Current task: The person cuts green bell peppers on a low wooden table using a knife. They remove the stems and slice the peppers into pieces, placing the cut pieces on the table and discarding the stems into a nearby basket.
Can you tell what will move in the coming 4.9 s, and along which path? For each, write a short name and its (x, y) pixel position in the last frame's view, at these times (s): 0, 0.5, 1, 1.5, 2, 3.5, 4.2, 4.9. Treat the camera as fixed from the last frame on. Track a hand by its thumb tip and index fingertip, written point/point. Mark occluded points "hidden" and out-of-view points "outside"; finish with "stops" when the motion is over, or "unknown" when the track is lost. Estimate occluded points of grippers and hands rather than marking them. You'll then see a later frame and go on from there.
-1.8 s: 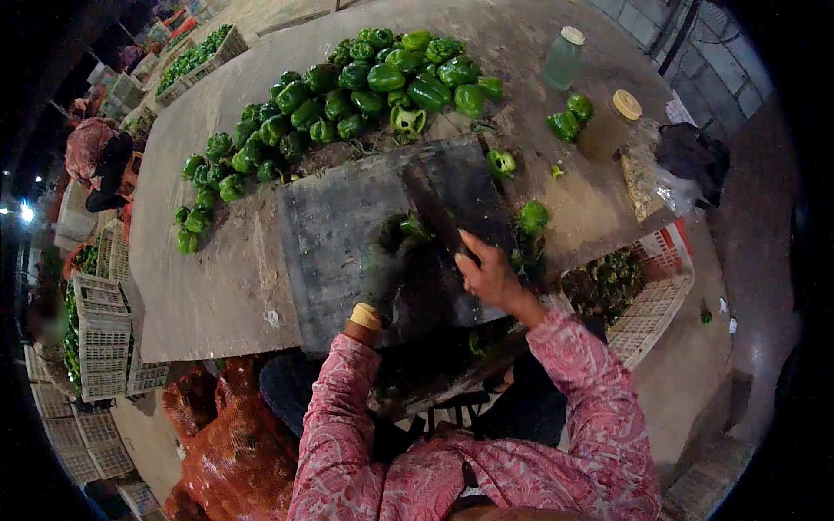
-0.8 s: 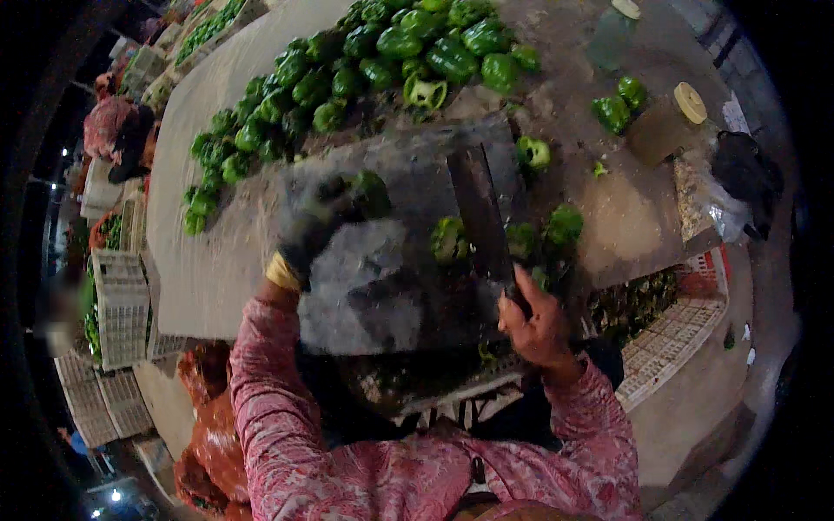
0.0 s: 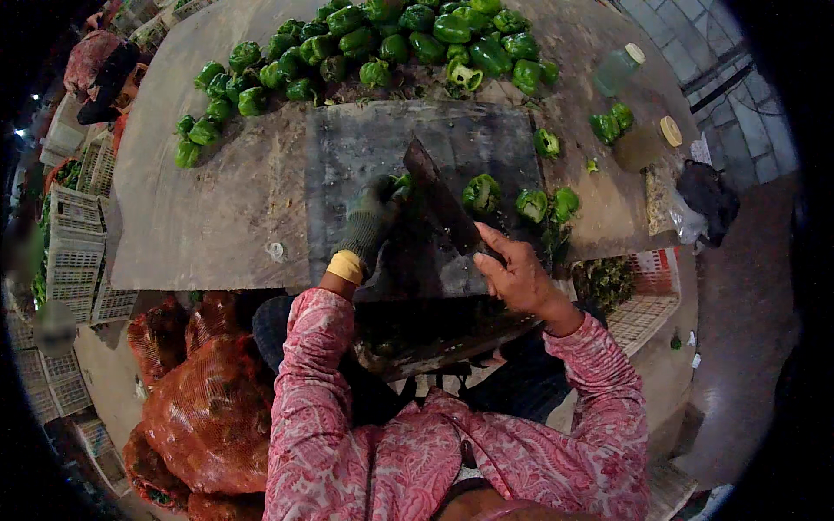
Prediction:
cleaver knife: (443, 202) (439, 185) (488, 196) (447, 219) (434, 223) (455, 196) (419, 217) (403, 219)
green bell pepper: (401, 188) (404, 181) (456, 171) stops
green bell pepper: (334, 69) (334, 69) (371, 70) (385, 208) (392, 208) (439, 211) stops
green bell pepper: (301, 90) (301, 90) (301, 90) (301, 90) (301, 90) (299, 90) (373, 212) (371, 208)
left hand: (403, 193)/(396, 184) (407, 188)/(404, 176) (370, 81)/(362, 61) (380, 231)/(367, 198) (389, 226)/(379, 199) (312, 91)/(288, 89) (377, 229)/(366, 189) (377, 224)/(371, 200)
right hand: (480, 258)/(474, 222) (458, 247)/(461, 220) (503, 271)/(507, 238) (482, 289)/(477, 252) (471, 288)/(466, 253) (483, 264)/(479, 236) (458, 292)/(455, 254) (434, 276)/(429, 243)

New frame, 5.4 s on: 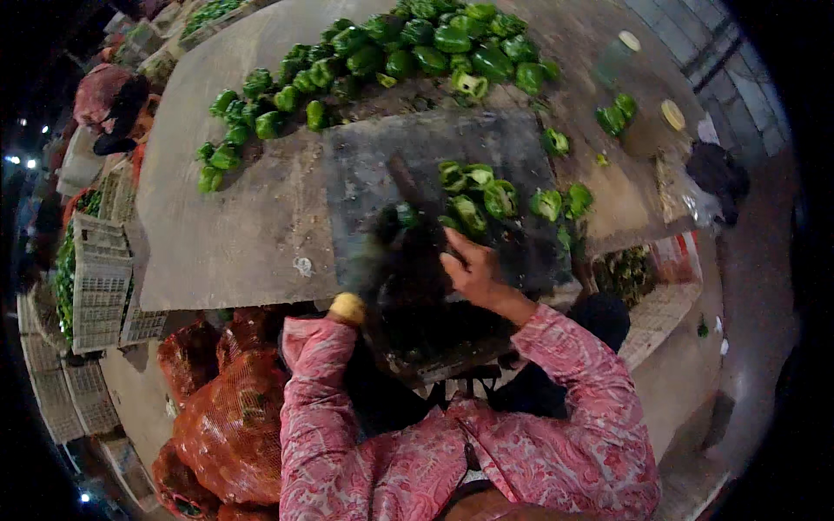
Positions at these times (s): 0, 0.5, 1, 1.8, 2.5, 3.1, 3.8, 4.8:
cleaver knife: (420, 202) (483, 196) (450, 219) (447, 232) (423, 214) (467, 210) (449, 220) (401, 198)
green bell pepper: (465, 176) (489, 164) stops
green bell pepper: (407, 216) (443, 197) (494, 225) stops
green bell pepper: (315, 115) (321, 110) (389, 197) (403, 208) (399, 212) (425, 223) stops
green bell pepper: (345, 87) (345, 87) (345, 87) (345, 87) (345, 87) (355, 85) (393, 200) (380, 202)
left hand: (408, 231)/(397, 210) (334, 115)/(313, 107) (391, 210)/(375, 182) (406, 226)/(392, 199) (399, 229)/(389, 209) (359, 100)/(345, 73) (396, 218)/(385, 184) (389, 212)/(378, 196)
right hand: (447, 254)/(450, 224) (511, 261)/(508, 232) (484, 282)/(479, 251) (478, 289)/(473, 259) (452, 262)/(442, 248) (493, 266)/(490, 239) (482, 290)/(478, 258) (427, 249)/(426, 232)

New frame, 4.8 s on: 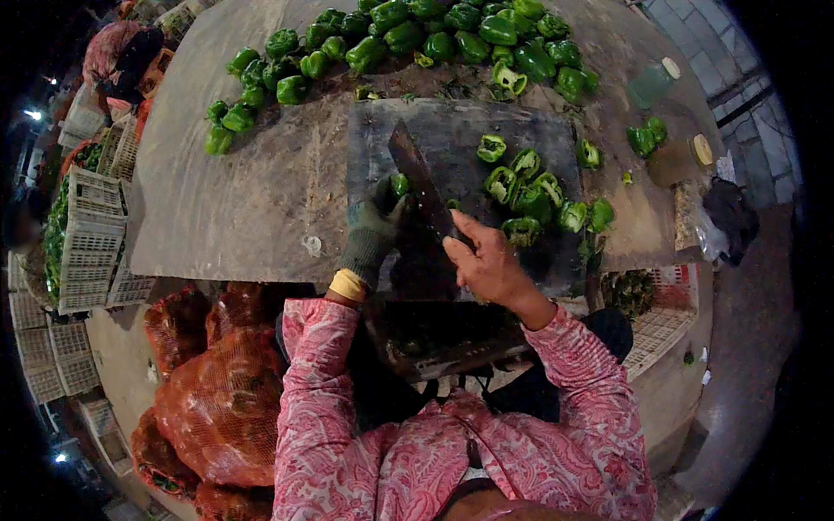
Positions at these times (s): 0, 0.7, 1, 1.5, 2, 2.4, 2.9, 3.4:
cleaver knife: (424, 185) (506, 168) (568, 145) (554, 178) stops
green bell pepper: (399, 186) (379, 187) (379, 180) hidden hidden hidden (475, 340) (467, 331)
left hand: (407, 197)/(396, 179) (383, 199)/(370, 175) (387, 190)/(376, 165) (451, 311)/(458, 291) (473, 350)/(476, 340) (478, 358)/(476, 341) (466, 339)/(463, 319) (473, 340)/(464, 309)
right hand: (449, 243)/(447, 224) (537, 221)/(527, 200) (572, 203)/(581, 176) (464, 319)/(462, 286) (489, 346)/(479, 339) (486, 338)/(477, 337) (470, 350)/(468, 323) (482, 335)/(468, 320)

